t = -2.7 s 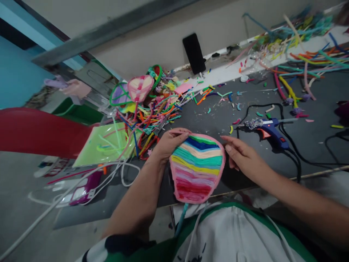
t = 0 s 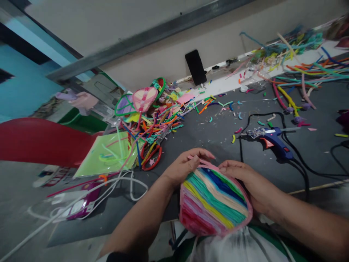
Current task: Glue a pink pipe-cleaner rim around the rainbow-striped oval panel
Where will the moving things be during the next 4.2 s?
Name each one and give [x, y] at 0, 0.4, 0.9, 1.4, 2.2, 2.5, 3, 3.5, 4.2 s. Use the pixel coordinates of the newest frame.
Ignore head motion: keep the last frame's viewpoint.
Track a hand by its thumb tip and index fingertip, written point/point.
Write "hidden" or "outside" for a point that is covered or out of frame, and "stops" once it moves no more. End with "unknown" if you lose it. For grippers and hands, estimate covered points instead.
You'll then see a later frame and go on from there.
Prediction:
rainbow-striped oval panel with pink rim: [213, 200] [213, 196] [205, 190] [206, 186] [205, 184] [206, 184] [215, 199] [215, 200] [210, 204]
left hand: [201, 158]/[213, 159] [209, 159]/[209, 162] [205, 153]/[204, 155] [198, 148]/[197, 150] [195, 146]/[195, 148] [196, 146]/[196, 148] [211, 160]/[211, 162] [214, 180]/[215, 169] [217, 180]/[223, 182]
right hand: [220, 173]/[222, 173] [221, 169]/[220, 171] [219, 168]/[212, 163] [228, 165]/[216, 160] [231, 167]/[218, 166] [228, 171]/[218, 158] [227, 172]/[221, 164] [233, 181]/[221, 172] [236, 186]/[230, 190]

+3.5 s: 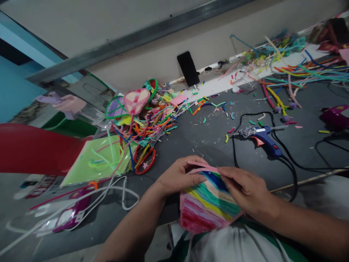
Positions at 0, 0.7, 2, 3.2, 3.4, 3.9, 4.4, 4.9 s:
rainbow-striped oval panel with pink rim: [209, 200] [203, 205] [211, 218] [206, 218] [203, 217] [205, 215] [204, 213] [206, 216]
left hand: [207, 180]/[208, 169] [210, 180]/[215, 182] [218, 194]/[222, 195] [208, 201]/[210, 195] [209, 194]/[217, 192] [206, 196]/[216, 203] [205, 196]/[207, 188] [203, 198]/[201, 201]
right hand: [226, 180]/[215, 172] [228, 184]/[223, 189] [232, 201]/[222, 184] [228, 208]/[220, 194] [227, 203]/[220, 191] [226, 199]/[219, 189] [227, 203]/[218, 191] [227, 211]/[215, 197]

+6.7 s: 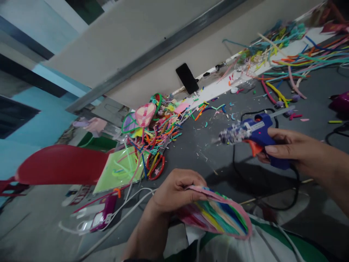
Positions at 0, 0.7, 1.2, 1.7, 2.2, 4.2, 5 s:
blue hot glue gun: [257, 135] [253, 162] [250, 163] [248, 164] [250, 164] hidden [252, 163]
left hand: [208, 200]/[207, 197] [215, 202]/[209, 200] [215, 199]/[208, 199] [214, 198]/[208, 197] [211, 197]/[207, 196] [206, 195]/[204, 194] [201, 193]/[200, 193]
right hand: [266, 153]/[256, 145] [268, 181]/[246, 168] [264, 183]/[244, 168] [263, 181]/[243, 169] [263, 180]/[241, 166] unknown

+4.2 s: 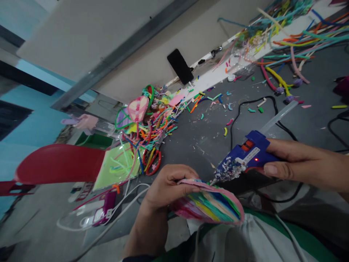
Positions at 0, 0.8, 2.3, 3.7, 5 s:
rainbow-striped oval panel with pink rim: [208, 204] [206, 204] [207, 202] [206, 203] [202, 196]
blue hot glue gun: hidden [249, 155] [244, 154] [247, 154] [265, 131]
left hand: [200, 190]/[199, 189] [196, 188]/[195, 188] [198, 185]/[196, 186] [197, 188]/[197, 187] [197, 168]/[196, 162]

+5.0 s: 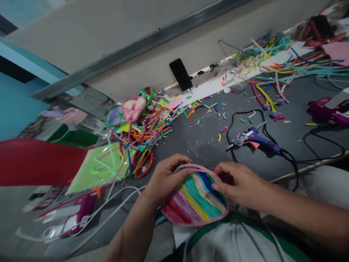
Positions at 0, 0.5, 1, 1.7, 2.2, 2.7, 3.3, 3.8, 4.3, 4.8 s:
rainbow-striped oval panel with pink rim: [195, 197] [200, 197] [200, 199] [207, 189] [203, 191] [205, 191] [205, 192] [207, 192] [210, 191] [211, 189]
right hand: [216, 180]/[216, 179] [218, 188]/[219, 194] [218, 184]/[217, 189] [223, 166]/[211, 157] [223, 166]/[208, 159] [226, 168]/[209, 161] [225, 165]/[210, 160] [225, 164]/[211, 159] [220, 162]/[218, 162] [222, 158]/[221, 159]

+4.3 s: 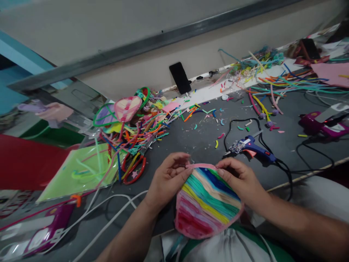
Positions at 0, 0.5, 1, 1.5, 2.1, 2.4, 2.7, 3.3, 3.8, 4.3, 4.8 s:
rainbow-striped oval panel with pink rim: [208, 202] [209, 199] [201, 182] [200, 190] [197, 197] [197, 198] [199, 199] [204, 200] [207, 201] stops
left hand: [192, 170]/[188, 158] [194, 169]/[195, 161] [187, 172]/[195, 171] [186, 192]/[192, 178] [183, 198]/[199, 192] [185, 198]/[200, 193] [191, 202]/[201, 196] [198, 202]/[205, 199] [204, 201]/[208, 203] [208, 197]/[209, 197] [213, 203]/[211, 196]
right hand: [218, 171]/[216, 170] [221, 166]/[220, 167] [227, 170]/[221, 169] [224, 192]/[219, 184] [221, 198]/[218, 192] [222, 201]/[219, 192] [223, 202]/[220, 195] [226, 206]/[223, 198] [226, 204]/[223, 194] [234, 205]/[224, 207] [235, 203]/[221, 208]

